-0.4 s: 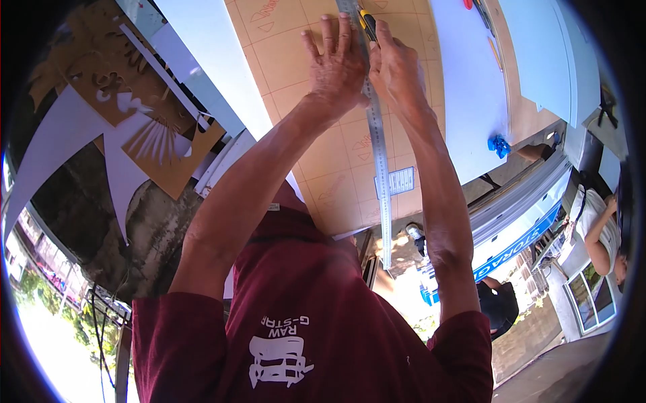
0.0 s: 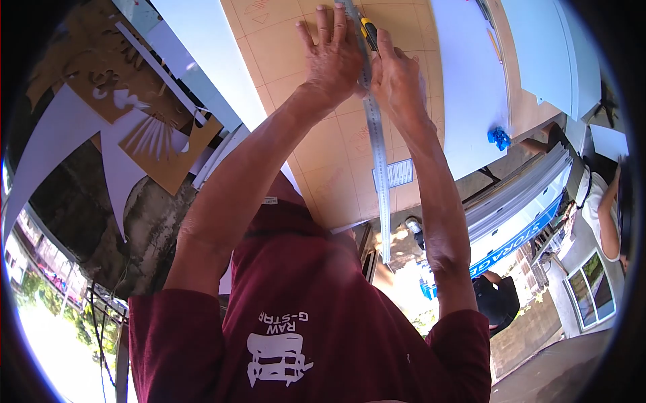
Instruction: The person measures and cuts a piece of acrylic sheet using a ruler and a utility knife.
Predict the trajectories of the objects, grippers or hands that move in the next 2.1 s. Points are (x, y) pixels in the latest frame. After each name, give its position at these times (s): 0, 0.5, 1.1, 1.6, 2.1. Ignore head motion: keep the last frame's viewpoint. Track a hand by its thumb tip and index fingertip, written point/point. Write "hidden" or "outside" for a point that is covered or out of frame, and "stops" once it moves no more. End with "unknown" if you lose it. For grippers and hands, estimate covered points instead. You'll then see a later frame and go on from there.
yellow and black utility knife: (371, 36) (380, 75) (388, 118) (390, 140) (393, 156)
right hand: (374, 55)/(379, 32) (382, 99)/(390, 70) (387, 141)/(398, 115) (388, 163)/(400, 137) (391, 177)/(402, 155)

